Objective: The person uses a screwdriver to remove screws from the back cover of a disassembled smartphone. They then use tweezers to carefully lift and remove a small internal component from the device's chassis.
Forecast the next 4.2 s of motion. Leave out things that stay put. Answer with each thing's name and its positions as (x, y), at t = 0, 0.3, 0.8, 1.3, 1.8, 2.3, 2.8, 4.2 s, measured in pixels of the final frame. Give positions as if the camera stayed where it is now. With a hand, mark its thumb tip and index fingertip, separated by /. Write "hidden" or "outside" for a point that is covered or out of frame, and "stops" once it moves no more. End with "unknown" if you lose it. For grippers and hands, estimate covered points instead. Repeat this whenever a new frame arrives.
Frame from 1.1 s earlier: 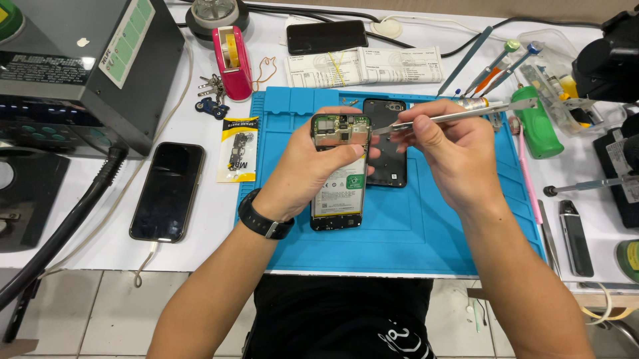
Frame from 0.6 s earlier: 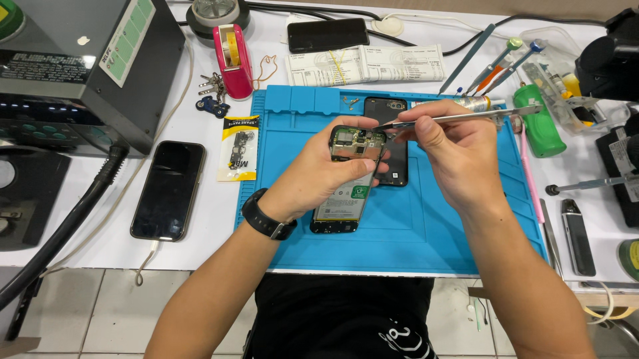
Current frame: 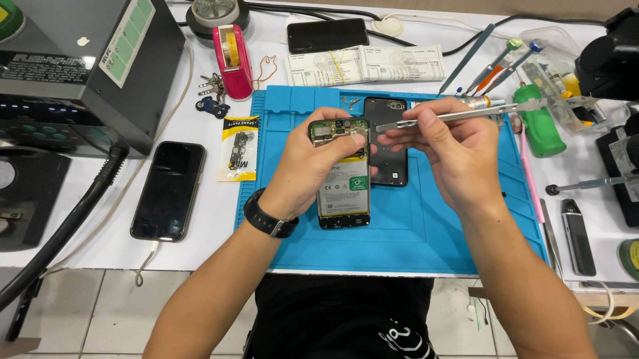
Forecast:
opened smartphone chassis with battery: (342, 174) (345, 168) (346, 166) (348, 168) (350, 168) (351, 168) (351, 171) (359, 178)
metal pry tool: (461, 116) (455, 118) (453, 124) (448, 118) (441, 117) (447, 117) (475, 95) (445, 85)
phone motherboard: (339, 132) (338, 127) (341, 128) (347, 129) (350, 132) (352, 134) (356, 138) (403, 99)
left hand: (374, 144)/(365, 122) (363, 136)/(349, 116) (351, 134)/(334, 109) (372, 156)/(351, 101) (379, 158)/(367, 108) (374, 155)/(363, 116) (373, 159)/(369, 123) (365, 169)/(365, 120)
right hand: (424, 113)/(406, 115) (415, 117)/(398, 118) (408, 119)/(393, 121) (409, 116)/(392, 118) (407, 116)/(388, 121) (410, 116)/(392, 121) (435, 103)/(414, 116) (429, 98)/(430, 94)

